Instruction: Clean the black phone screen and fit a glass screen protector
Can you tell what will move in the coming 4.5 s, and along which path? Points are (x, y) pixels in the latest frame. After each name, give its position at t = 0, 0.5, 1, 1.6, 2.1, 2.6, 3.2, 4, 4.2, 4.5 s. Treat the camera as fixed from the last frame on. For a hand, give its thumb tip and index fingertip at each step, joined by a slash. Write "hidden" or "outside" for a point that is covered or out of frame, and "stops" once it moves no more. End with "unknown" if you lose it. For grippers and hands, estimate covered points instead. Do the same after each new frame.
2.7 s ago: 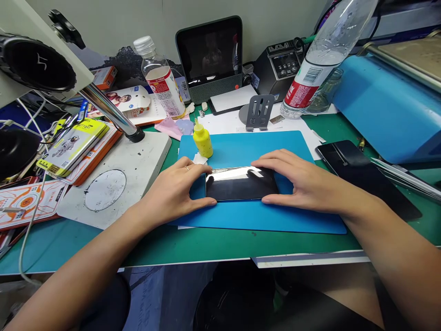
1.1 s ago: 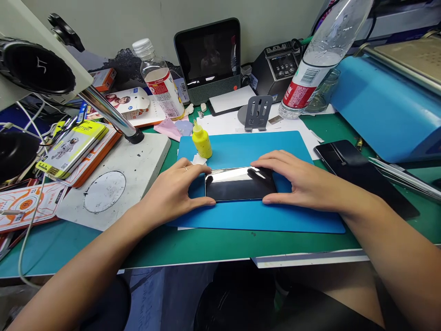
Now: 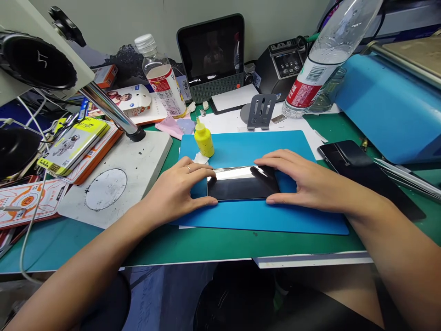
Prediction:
left hand: (216, 199)/(216, 179) (216, 199)/(215, 177) (214, 199)/(213, 170) stops

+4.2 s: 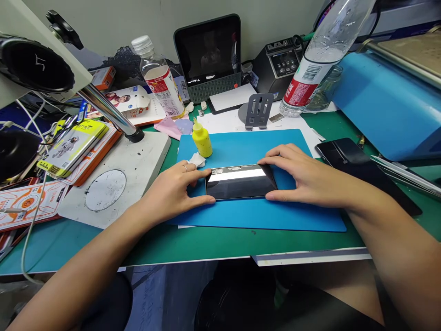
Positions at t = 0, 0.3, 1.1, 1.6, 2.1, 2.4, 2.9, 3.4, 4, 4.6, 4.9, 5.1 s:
white cleaning wipe: (197, 160) (197, 160) (195, 161) (198, 164) (209, 174) (214, 177) (211, 173) (223, 165) (227, 166) (232, 166) (237, 162) (237, 163)
left hand: (214, 198)/(212, 172) (216, 201)/(211, 171) (194, 169)/(194, 158) (195, 166)/(193, 167) (205, 182)/(206, 182) (211, 190)/(215, 180) (213, 192)/(216, 170) (227, 211)/(226, 167) (228, 215)/(229, 169) (227, 200)/(233, 171) (229, 196)/(238, 169) (234, 199)/(236, 168)
right hand: (266, 197)/(255, 165) (269, 202)/(255, 161) (272, 177)/(254, 155) (274, 176)/(254, 157) (275, 175)/(253, 158) (274, 176)/(251, 158) (275, 175)/(251, 158) (276, 177)/(252, 157) (280, 173)/(253, 154) (266, 168)/(249, 149) (253, 154)/(241, 150) (257, 161)/(244, 160)

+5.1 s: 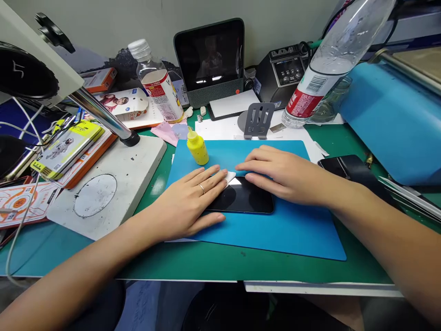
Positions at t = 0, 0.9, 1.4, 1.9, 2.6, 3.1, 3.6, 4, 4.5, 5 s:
white cleaning wipe: (229, 177) (222, 208) (231, 202) (238, 196) (242, 199) (235, 196) (256, 196) (232, 196) (243, 183) (241, 208)
left hand: (223, 215)/(229, 181) (231, 230)/(231, 199) (236, 229)/(239, 196) (248, 220)/(244, 188) (260, 227)/(249, 186) (251, 224)/(240, 184) (279, 223)/(261, 187) (243, 218)/(241, 189) (253, 201)/(249, 174) (253, 228)/(252, 201)
right hand: (250, 177)/(238, 172) (251, 168)/(244, 167) (250, 168)/(244, 167) (250, 168)/(244, 167) (289, 144)/(244, 161) (285, 143)/(245, 160) (291, 142)/(245, 162) (290, 142)/(244, 161) (292, 141)/(245, 161) (268, 153)/(248, 168)

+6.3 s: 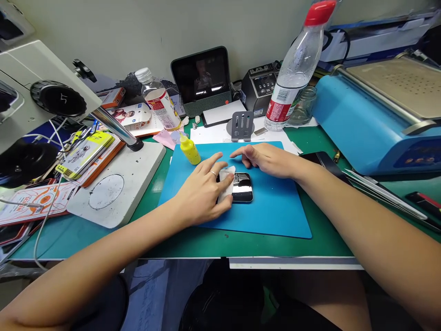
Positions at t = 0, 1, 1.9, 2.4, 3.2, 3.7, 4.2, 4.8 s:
white cleaning wipe: (226, 184) (226, 186) (221, 191) (221, 190) (230, 188) (230, 186) (222, 191) (221, 203)
left hand: (229, 195)/(234, 176) (228, 185)/(233, 179) (220, 191)/(225, 184) (222, 189)/(227, 183) (229, 187)/(232, 182) (229, 190)/(234, 184) (220, 191)/(226, 183) (215, 212)/(229, 199)

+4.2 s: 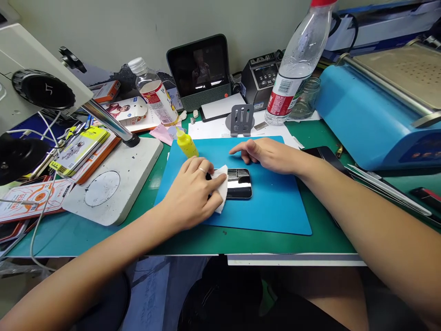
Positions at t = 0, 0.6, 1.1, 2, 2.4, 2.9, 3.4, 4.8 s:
white cleaning wipe: (220, 188) (220, 200) (215, 210) (216, 183) (216, 166) (218, 167) (222, 174) (217, 181)
left hand: (218, 187)/(225, 179) (213, 209)/(228, 195) (213, 207)/(224, 197) (214, 182)/(220, 169) (213, 175)/(213, 173) (212, 170)/(209, 150) (215, 181)/(212, 148) (203, 171)/(205, 168)
right hand: (246, 139)/(231, 158) (249, 137)/(230, 156) (246, 138)/(231, 156) (237, 148)/(230, 157) (222, 173)/(221, 165) (222, 160)/(223, 161) (227, 170)/(221, 167) (227, 174)/(218, 175)

